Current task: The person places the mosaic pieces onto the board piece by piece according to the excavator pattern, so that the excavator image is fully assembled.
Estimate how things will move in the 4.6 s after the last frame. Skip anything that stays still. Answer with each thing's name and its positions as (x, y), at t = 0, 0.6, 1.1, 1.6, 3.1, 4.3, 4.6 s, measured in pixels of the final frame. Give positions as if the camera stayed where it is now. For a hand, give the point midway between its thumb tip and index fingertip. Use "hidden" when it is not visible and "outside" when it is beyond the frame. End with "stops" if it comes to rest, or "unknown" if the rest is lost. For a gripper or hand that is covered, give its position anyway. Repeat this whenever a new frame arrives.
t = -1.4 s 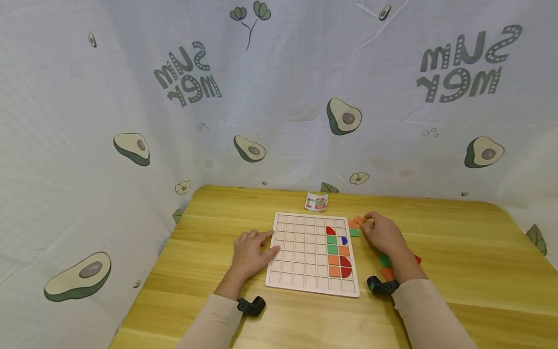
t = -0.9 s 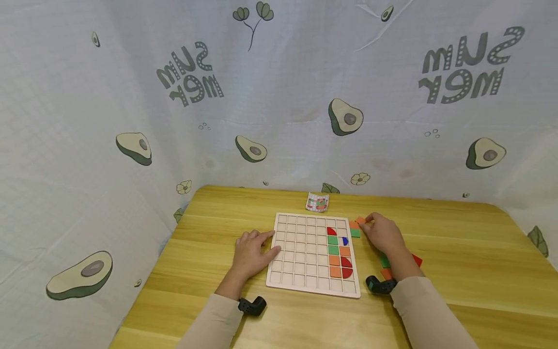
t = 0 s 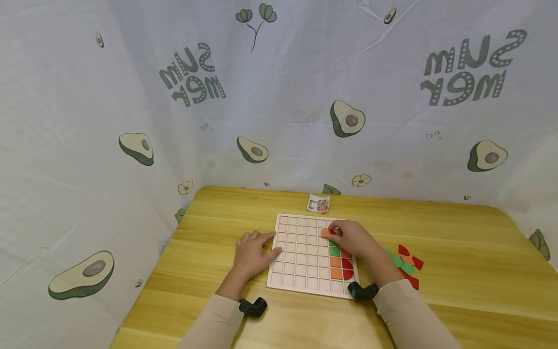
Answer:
red quarter-circle tile: (404, 250) (404, 250) (404, 250) hidden (395, 245) (330, 241) (323, 242)
right hand: (338, 236) (335, 234) (348, 232) (387, 243) (411, 250) (341, 245) (335, 244)

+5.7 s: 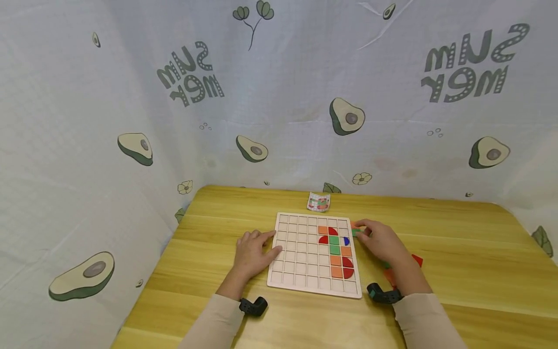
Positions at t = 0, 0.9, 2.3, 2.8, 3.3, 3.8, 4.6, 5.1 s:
green square tile: (356, 233) (356, 234) (323, 249) stops
orange square tile: (354, 225) (354, 225) (354, 225) (354, 225) (355, 225) (356, 225) (358, 235) (341, 248)
right hand: (366, 232) (370, 239) (336, 254) (337, 252) (366, 230) (369, 229) (371, 239) (352, 253)

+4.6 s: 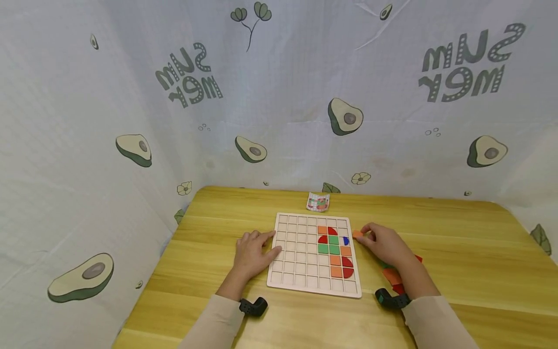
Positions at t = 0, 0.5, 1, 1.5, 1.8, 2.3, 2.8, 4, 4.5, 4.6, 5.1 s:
orange square tile: (357, 235) (340, 248) (323, 259) stops
right hand: (370, 238) (351, 253) (335, 263) (334, 263) (337, 262) (342, 260) (365, 258) (402, 267) (401, 270) (402, 275) (403, 279)

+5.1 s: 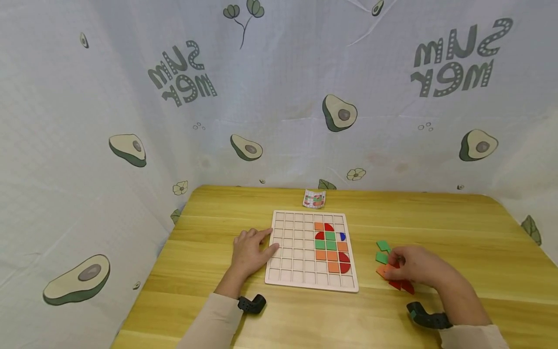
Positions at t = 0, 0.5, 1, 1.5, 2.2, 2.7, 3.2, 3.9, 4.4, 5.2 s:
orange square tile: (388, 272) (357, 262) (322, 266) stops
red quarter-circle tile: (399, 268) (399, 268) (399, 268) (399, 268) (399, 268) (399, 268) (402, 267) (400, 269) (378, 266) (367, 256)
right hand: (398, 272) (367, 268) (330, 271) (332, 271) (378, 263) (407, 275) (414, 270) (408, 274) (390, 269) (378, 261)

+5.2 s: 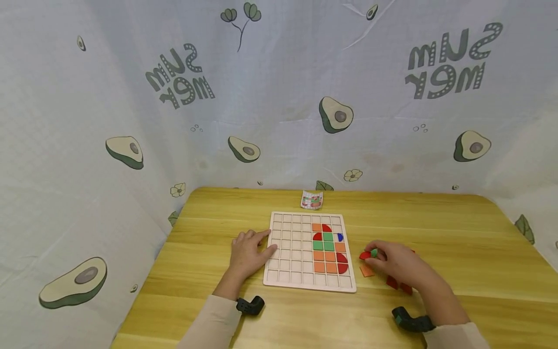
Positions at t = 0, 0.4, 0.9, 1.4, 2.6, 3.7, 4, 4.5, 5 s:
red quarter-circle tile: (364, 256) (332, 244) (307, 228) stops
green square tile: (374, 253) hidden hidden hidden hidden (371, 251) (370, 251) (353, 245) (315, 243)
right hand: (375, 261) (343, 249) (318, 231) (315, 229) (351, 243) (383, 253) (382, 254) (366, 252) (329, 248)

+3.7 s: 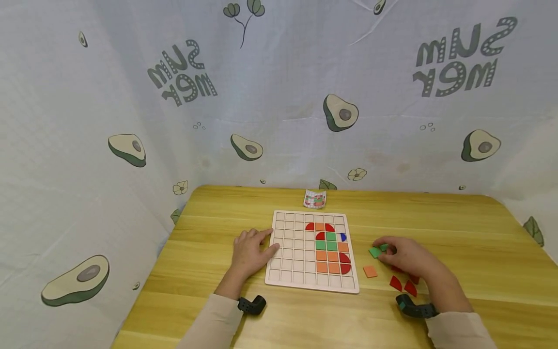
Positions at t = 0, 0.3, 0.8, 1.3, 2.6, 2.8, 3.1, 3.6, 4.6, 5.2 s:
green square tile: (375, 252) (374, 252) (357, 246) (318, 244) (309, 235) stops
green square tile: (384, 247) (384, 247) (384, 247) (384, 247) (384, 247) (383, 246) (382, 245) (382, 245) (373, 244) (369, 245)
right hand: (387, 254) (386, 255) (370, 252) (332, 248) (342, 239) (361, 241) (393, 246) (396, 250) (389, 251) (384, 253)

